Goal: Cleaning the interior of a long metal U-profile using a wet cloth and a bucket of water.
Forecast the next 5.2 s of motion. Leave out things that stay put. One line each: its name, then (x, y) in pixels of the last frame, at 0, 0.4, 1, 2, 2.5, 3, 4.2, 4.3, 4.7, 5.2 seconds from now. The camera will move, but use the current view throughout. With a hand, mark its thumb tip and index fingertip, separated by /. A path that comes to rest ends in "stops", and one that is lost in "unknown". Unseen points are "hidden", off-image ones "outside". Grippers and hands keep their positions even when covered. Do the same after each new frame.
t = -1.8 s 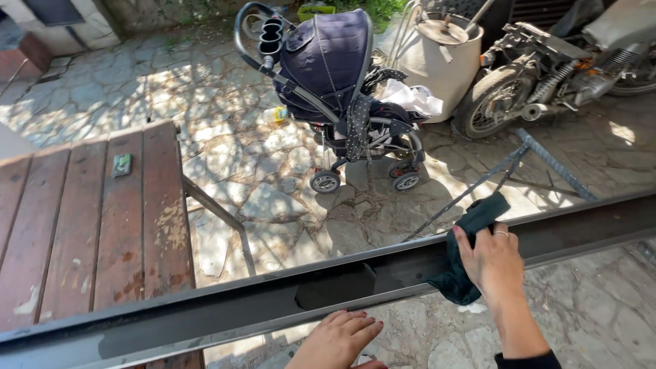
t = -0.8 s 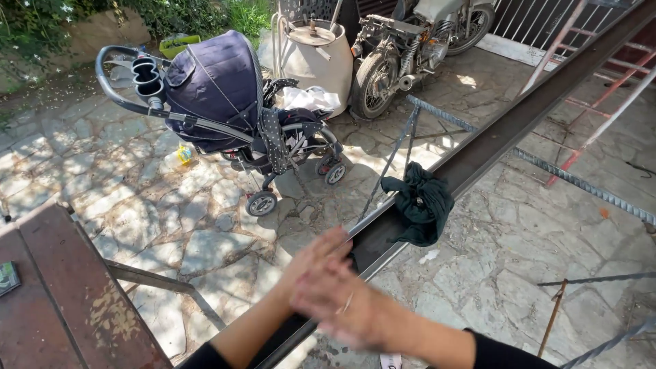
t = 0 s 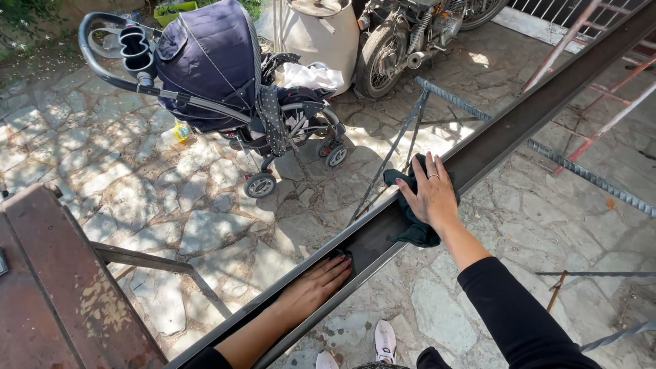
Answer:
black scouring pad: (336, 262) (290, 300) (244, 348) (348, 260) (332, 271) (384, 232) (314, 298) (328, 286) (326, 289) (320, 288)
left hand: (330, 287)/(351, 270) (295, 333)/(301, 297) outside/(253, 335) (350, 281)/(356, 254) (341, 293)/(346, 265) (387, 253)/(393, 228) (303, 320)/(319, 287) (303, 299)/(334, 277) (317, 315)/(334, 282) (314, 301)/(330, 288)
right hand: (399, 180)/(415, 158) (399, 183)/(414, 163) (399, 182)/(413, 165) (400, 184)/(412, 168) (399, 182)/(411, 169) (400, 181)/(412, 169) (397, 182)/(408, 170) (397, 182)/(408, 172) stops

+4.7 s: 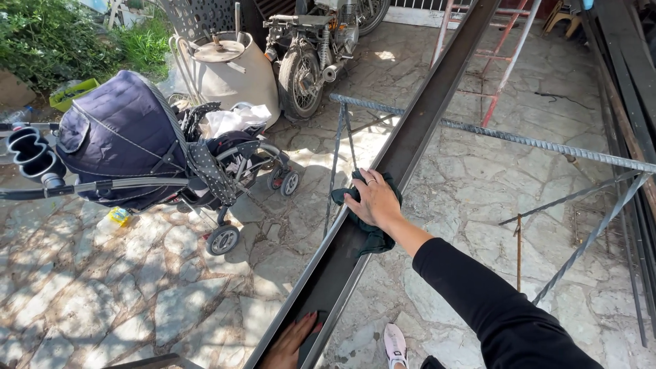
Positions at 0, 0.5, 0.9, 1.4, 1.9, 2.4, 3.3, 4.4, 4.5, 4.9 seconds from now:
black scouring pad: (312, 326) (306, 327) (345, 253) (307, 312) (310, 310) (308, 313) (328, 271) (324, 299) (328, 283) (336, 279)
left hand: (311, 356)/(318, 314) (305, 342)/(317, 322) (333, 274)/(351, 251) (314, 344)/(312, 307) outside/(318, 319) (313, 334)/(312, 304) (338, 289)/(329, 260) (329, 320)/(324, 288) (335, 303)/(327, 272) (343, 297)/(338, 266)

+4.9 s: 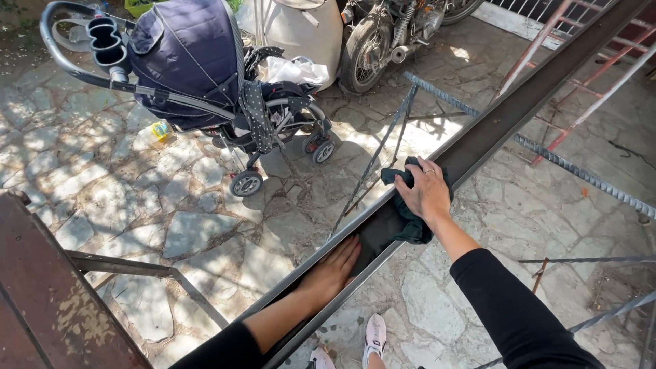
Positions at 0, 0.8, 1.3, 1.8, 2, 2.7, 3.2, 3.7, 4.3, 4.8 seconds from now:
black scouring pad: (356, 255) (386, 222) (287, 314) (369, 240) (384, 224) (364, 251) (364, 250) (377, 229) (245, 355) (367, 247)
left hand: (357, 275)/(362, 243) (390, 242)/(392, 215) (285, 344)/(292, 304) (368, 260)/(370, 231) (384, 246)/(387, 219) (362, 270)/(365, 239) (360, 273)/(361, 241) (375, 252)/(379, 225) outside/(251, 342) (355, 272)/(368, 248)

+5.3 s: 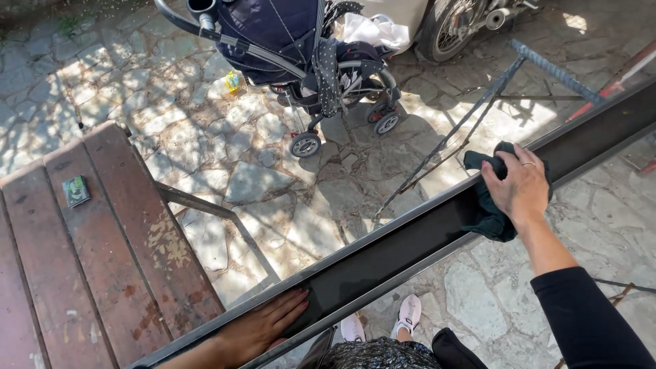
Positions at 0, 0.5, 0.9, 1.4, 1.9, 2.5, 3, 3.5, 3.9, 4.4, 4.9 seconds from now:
black scouring pad: (302, 312) (445, 226) (401, 250) (433, 223) (435, 218) (395, 249) (368, 265) (356, 274) (353, 274) (407, 246) (417, 238)
left hand: (291, 333)/(310, 303) (435, 253)/(452, 224) (393, 271)/(405, 238) (436, 239)/(439, 209) (434, 236)/(439, 206) (391, 269)/(393, 237) (363, 292)/(368, 257) (350, 300)/(355, 265) (349, 298)/(353, 265) (397, 272)/(403, 241) (411, 262)/(411, 231)
right hand: (484, 162)/(497, 155) (482, 165)/(497, 156) (479, 162)/(491, 153) (487, 158)/(491, 155) (488, 157)/(489, 158) (490, 156)/(493, 158) stops

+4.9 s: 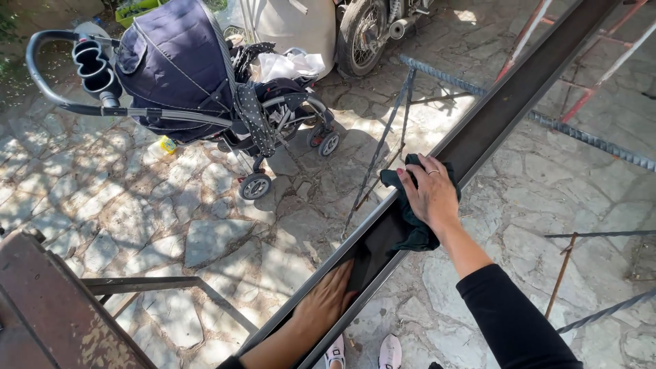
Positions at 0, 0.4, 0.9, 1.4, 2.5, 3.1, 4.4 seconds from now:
black scouring pad: (357, 269) (381, 240) (379, 243) (375, 245) (377, 249) (344, 284) (401, 226)
left hand: (357, 295)/(351, 262) (381, 267)/(374, 237) (378, 267)/(372, 236) (377, 269)/(372, 238) (377, 275)/(370, 244) (345, 310)/(341, 275) (407, 250)/(406, 217)

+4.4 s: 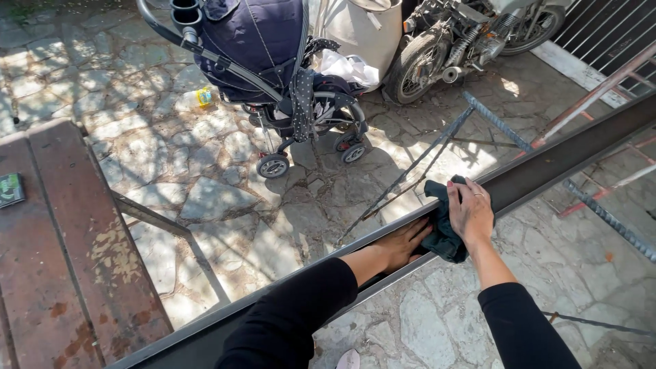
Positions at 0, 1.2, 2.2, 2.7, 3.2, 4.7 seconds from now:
dark green cloth: (451, 221) (448, 222) (447, 221) (471, 209) (472, 208) (474, 204)
black scouring pad: (422, 236) (326, 285) (334, 275) (334, 277) (381, 250) (277, 305)
left hand: (420, 259)/(431, 229) (293, 293)/(309, 292) (307, 276)/(328, 288) (305, 275)/(325, 293) (367, 242)/(380, 260) (247, 305)/(266, 316)
right hand: (449, 182)/(454, 187) (445, 183)/(446, 188) (442, 183)/(446, 185) (466, 172)/(475, 174) stops

